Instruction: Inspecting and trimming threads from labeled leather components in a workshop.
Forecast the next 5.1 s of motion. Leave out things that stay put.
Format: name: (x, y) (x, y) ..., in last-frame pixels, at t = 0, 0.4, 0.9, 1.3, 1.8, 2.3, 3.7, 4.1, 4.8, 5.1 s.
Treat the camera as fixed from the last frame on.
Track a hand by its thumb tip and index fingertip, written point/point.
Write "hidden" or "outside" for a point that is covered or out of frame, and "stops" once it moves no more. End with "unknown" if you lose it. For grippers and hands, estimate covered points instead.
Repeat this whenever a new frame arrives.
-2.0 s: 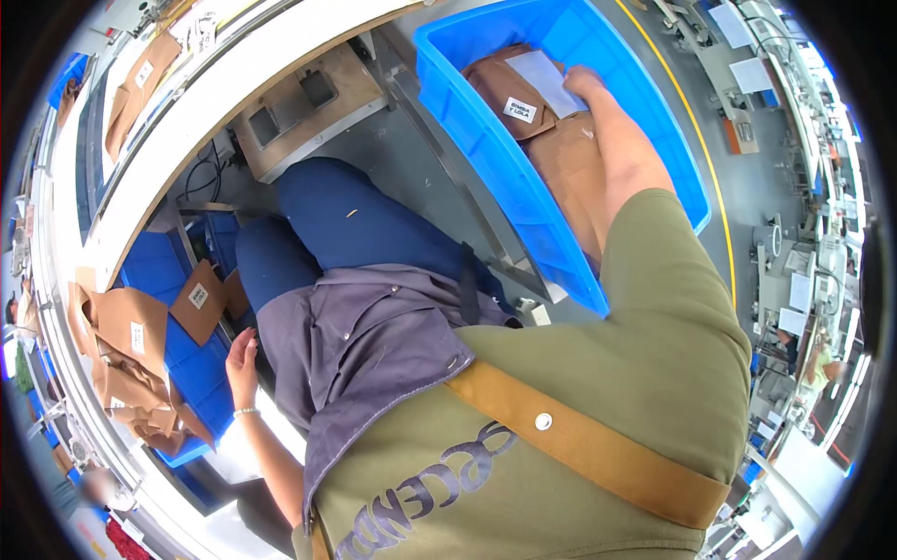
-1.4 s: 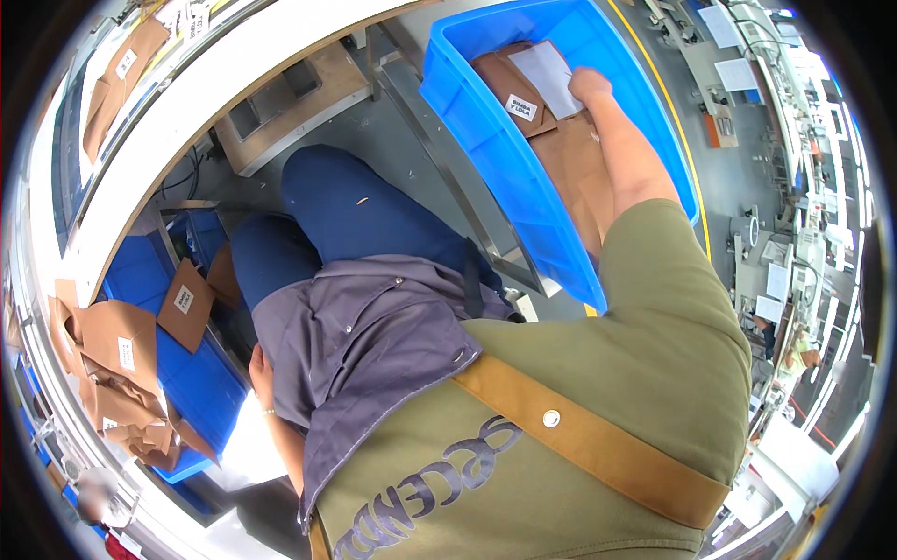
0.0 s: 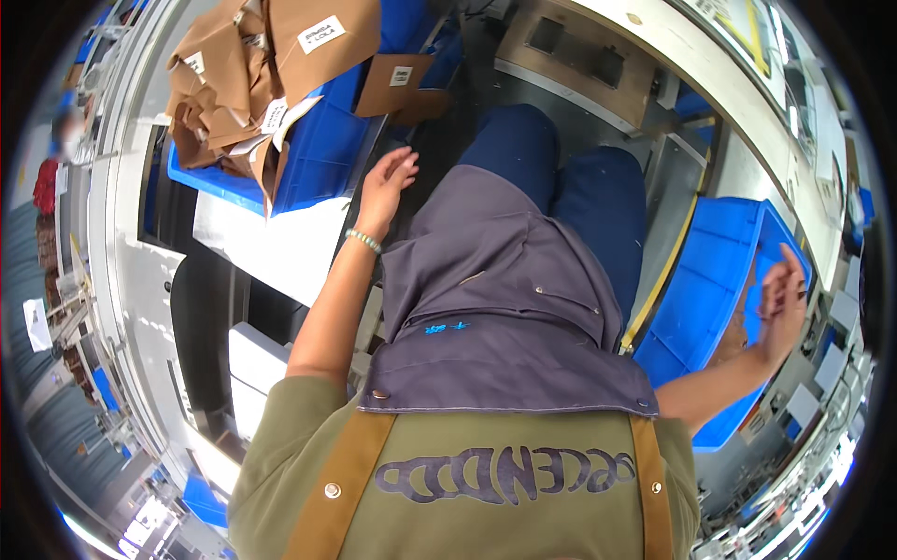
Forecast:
brown labeled leather piece, growing into a stack: (422, 106) (422, 106) (457, 117) (509, 87) (537, 170) (517, 208) (562, 253) (554, 277) (521, 298) (506, 294)
brown labeled leather piece: (394, 83) (394, 83) (394, 83) (411, 83) (409, 105) (432, 128) (490, 168) (495, 174) (499, 189) (498, 180)
brown labeled leather piece: (322, 38) (322, 38) (322, 38) (322, 38) (322, 38) (326, 35) (380, 125) stops
left hand: (408, 162)/(409, 152) (444, 122)/(435, 125) (436, 116)/(422, 115) (471, 104)/(476, 105) (440, 155)/(420, 128) (323, 96)/(317, 96) (546, 243)/(551, 229) (534, 267)/(540, 255) (482, 302)/(490, 286) (470, 294)/(475, 284)
right hand: (786, 260)/(773, 239) (570, 227)/(558, 224) (555, 215)/(546, 215) (506, 153)/(524, 92) (581, 175)/(565, 142) (540, 180)/(531, 179) (614, 180)/(611, 173) (530, 213)/(525, 213) (529, 239)/(540, 237) (522, 229)/(532, 217)

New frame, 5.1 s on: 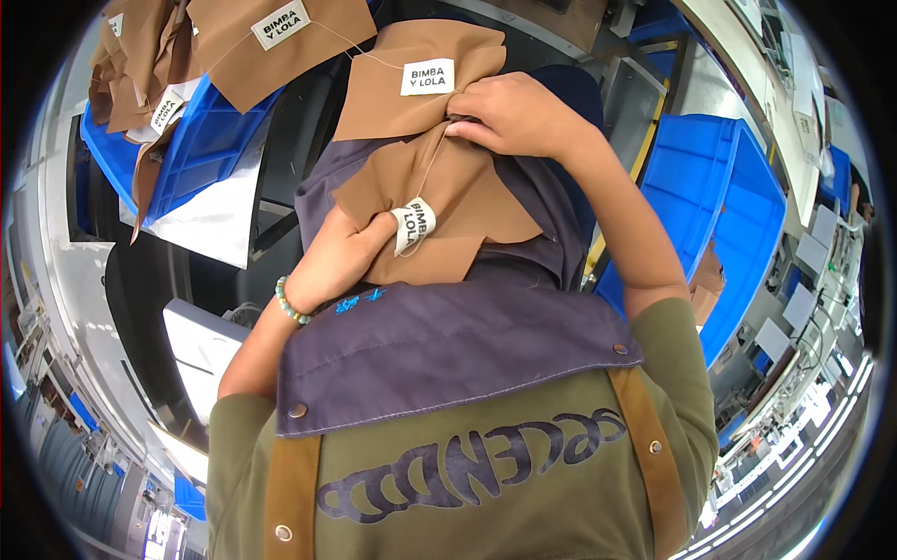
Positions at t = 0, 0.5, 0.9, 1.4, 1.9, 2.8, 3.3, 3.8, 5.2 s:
brown labeled leather piece, growing into a stack: (437, 207) (428, 208) (420, 209) (408, 198) (379, 160) (374, 188) (379, 170) (411, 172) (371, 167)
brown labeled leather piece: (421, 78) (425, 62) (430, 47) (373, 98) (378, 135) (374, 188) hidden hidden hidden
brown labeled leather piece: (280, 39) (280, 39) (280, 39) (280, 39) (280, 39) (361, 45) (350, 89) (417, 171) (377, 167)
brown labeled leather piece: hidden hidden hidden hidden hidden (222, 27) (222, 27) (222, 27) outside
left hand: (394, 213)/(400, 203) (400, 209)/(411, 197) (389, 207)/(401, 195) (340, 136)/(382, 116) (378, 144)/(379, 120) (330, 198)/(333, 173) (319, 139)/(359, 118) (378, 164)/(382, 146) (321, 162)/(331, 147)
right hand: (454, 131)/(467, 119) (445, 107)/(460, 96) (449, 84)/(468, 79) (416, 162)/(444, 161) (429, 199)/(434, 213) (405, 85)/(420, 72) (408, 119)/(422, 127) (386, 34)/(358, 48) (402, 37)/(426, 34)

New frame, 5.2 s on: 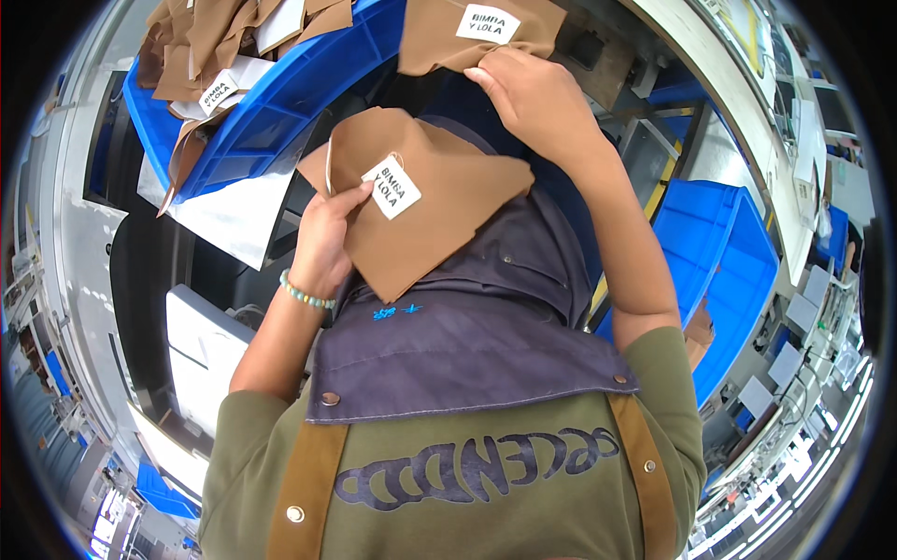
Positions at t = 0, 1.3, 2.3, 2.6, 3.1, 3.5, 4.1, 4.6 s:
brown labeled leather piece, growing into a stack: (413, 196) (395, 192) (406, 203) (367, 188) (377, 189) (336, 187) (391, 153) (402, 143)
brown labeled leather piece: (479, 34) (395, 192) hidden hidden hidden hidden hidden hidden
brown labeled leather piece: hidden (414, 52) (406, 203) (367, 188) (377, 189) (336, 187) (391, 153) hidden
brown labeled leather piece: hidden hidden (390, 44) (462, 36) (421, 72) (487, 54) (494, 55) (425, 123)
left hand: (369, 182)/(378, 169) (356, 187)/(365, 176) (373, 178)/(372, 158) (317, 172)/(319, 154) (341, 181)/(345, 168) (286, 171)/(286, 165) (342, 143)/(348, 130) (364, 134)/(382, 115)
right hand: (471, 83)/(490, 84) (445, 90)/(464, 83) (426, 108)/(418, 124) (458, 98)/(471, 85) (403, 126)/(394, 153) (436, 112)/(444, 105) (489, 84)/(479, 105) (414, 158)/(410, 186)

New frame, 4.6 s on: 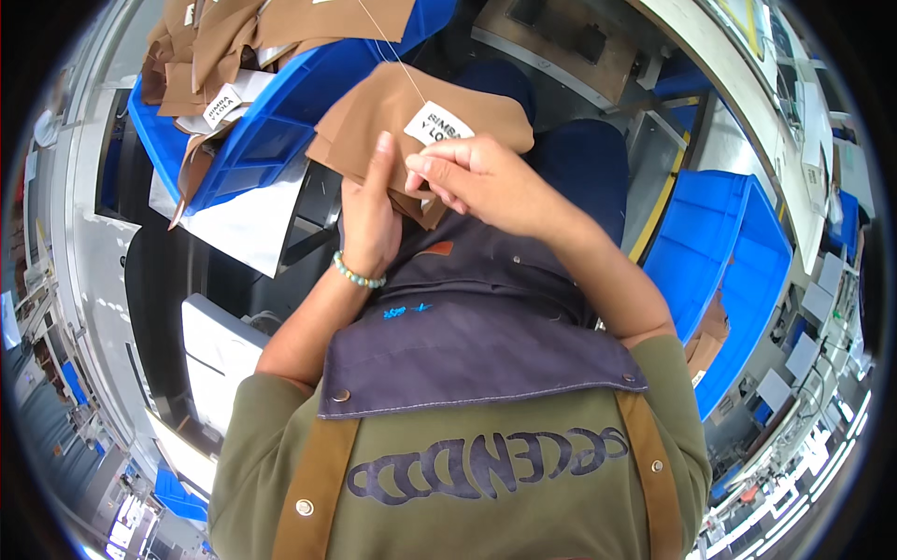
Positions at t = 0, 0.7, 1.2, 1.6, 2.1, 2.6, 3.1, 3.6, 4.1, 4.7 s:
brown labeled leather piece, growing into a stack: (406, 147) (364, 171) (344, 165) (341, 165) (344, 188) (318, 193) (348, 144) (394, 125) (319, 137) (289, 92)
brown labeled leather piece: (428, 126) (365, 171) (345, 165) (342, 165) (345, 188) (318, 193) (349, 145) hidden hidden hidden
brown labeled leather piece: (339, 18) (339, 18) (339, 18) (339, 18) (339, 18) (347, 33) (479, 17) (412, 113) (317, 134) (290, 90)
blue plastic bin heaped with leather pieces: (255, 101) (255, 101) (255, 101) (255, 101) (255, 101) (255, 101) (255, 101) (255, 101) (256, 39) (234, 28)
left hand: (368, 140)/(386, 119) (307, 154)/(323, 133) (290, 140)/(332, 125) (284, 160)/(332, 141) (312, 197)/(313, 166) (276, 199)/(277, 168) (344, 164)/(350, 146) (374, 143)/(385, 123) (286, 151)/(293, 138) (260, 88)/(273, 78)
right hand: (417, 161)/(415, 189) (389, 80)/(365, 63) (393, 204)/(366, 163) (367, 183)/(363, 134) (402, 84)/(396, 66) (385, 87)/(402, 78) (582, 16)/(561, 49) (407, 217)/(419, 215) outside outside

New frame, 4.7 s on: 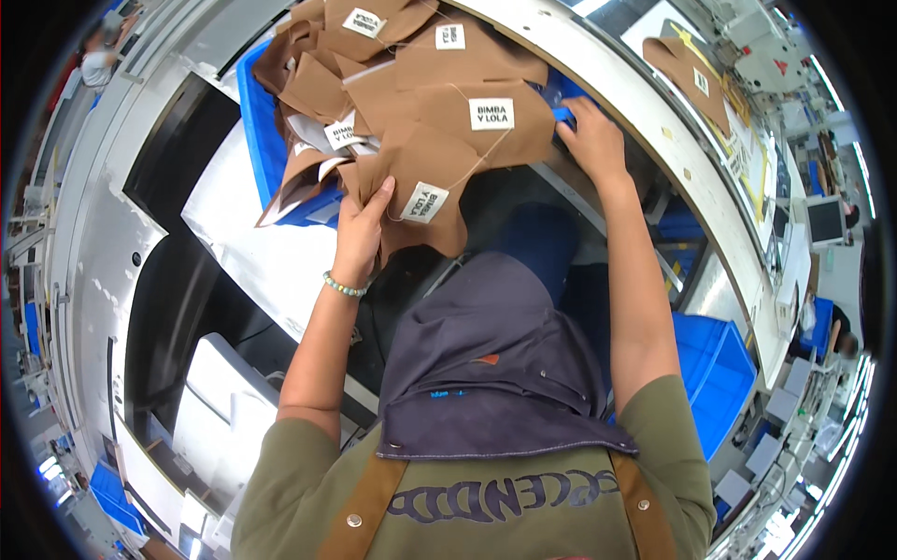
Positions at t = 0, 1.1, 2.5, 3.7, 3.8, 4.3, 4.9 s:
brown labeled leather piece, growing into a stack: (413, 199) (423, 304) (479, 282) (445, 309) (476, 311) (464, 271) (465, 272)
brown labeled leather piece: (418, 199) (427, 306) hidden hidden hidden hidden hidden
brown labeled leather piece: (484, 123) (484, 123) (473, 270) (431, 301) (464, 299) hidden hidden
brown labeled leather piece: hidden hidden hidden (545, 218) (536, 237) (468, 252) (474, 259)
blue plastic bin heaped with leather pieces: (390, 109) (408, 171) stops
small thread snips: hidden hidden hidden hidden (596, 286) (627, 268) (661, 248)
left hand: (391, 184)/(397, 174) (417, 307)/(418, 306) (442, 290)/(449, 276) (418, 278)/(423, 269) (439, 275)/(447, 269) (437, 274)/(443, 253) (419, 284)/(412, 263)
right hand: (561, 121)/(567, 104) (459, 264)/(447, 296) (446, 367)/(446, 359) (601, 217)/(575, 239) (620, 226)/(588, 254) (505, 307)/(488, 331) (635, 239)/(632, 210)

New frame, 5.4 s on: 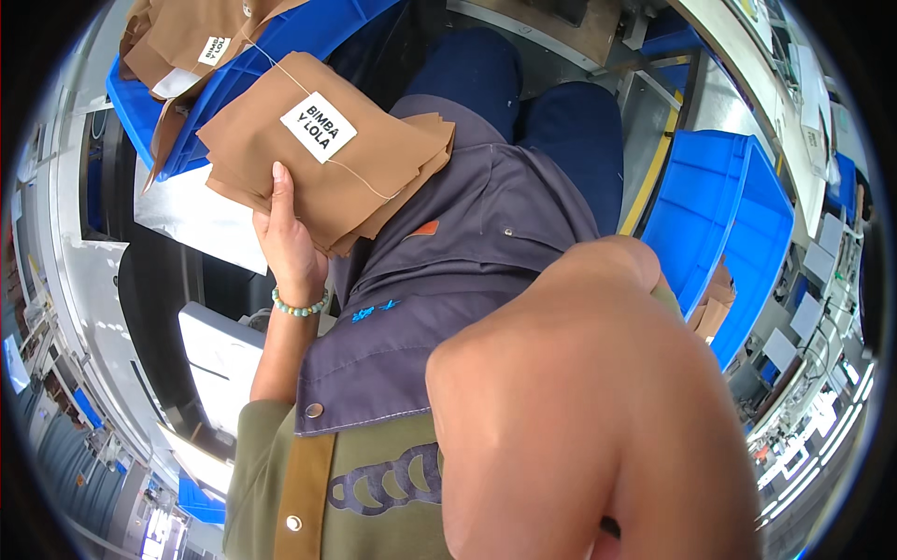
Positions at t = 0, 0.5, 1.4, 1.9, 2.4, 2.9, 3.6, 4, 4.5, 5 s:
brown labeled leather piece, growing into a stack: (325, 151) (324, 147) (307, 176) (324, 184) (321, 132) (379, 186) (354, 168) (348, 152) (362, 131) (364, 164)
brown labeled leather piece: (325, 147) (324, 147) (307, 176) (322, 177) hidden hidden hidden hidden hidden hidden
brown labeled leather piece: hidden outside (312, 25) (341, 36) (325, 124) (379, 186) (355, 168) (349, 148) hidden hidden
brown labeled leather piece: hidden hidden hidden hidden hidden (240, 72) (384, 0) outside (368, 119) (363, 160)
left hand: (277, 169)/(278, 151) (283, 172)/(282, 148) (256, 188)/(276, 176) (262, 168)/(276, 158) (236, 145)/(270, 111) (333, 195)/(342, 175) (304, 179)/(310, 157) (289, 156)/(293, 136) (300, 154)/(325, 130) (330, 196)/(331, 164)
right hand: (431, 194)/(365, 145) (417, 61)/(415, 41) (375, 64)/(392, 50) (423, 16)/(432, 40) (377, 196)/(398, 187) (299, 103)/(301, 113) outside outside (380, 253)/(395, 236) (294, 77)/(292, 102)

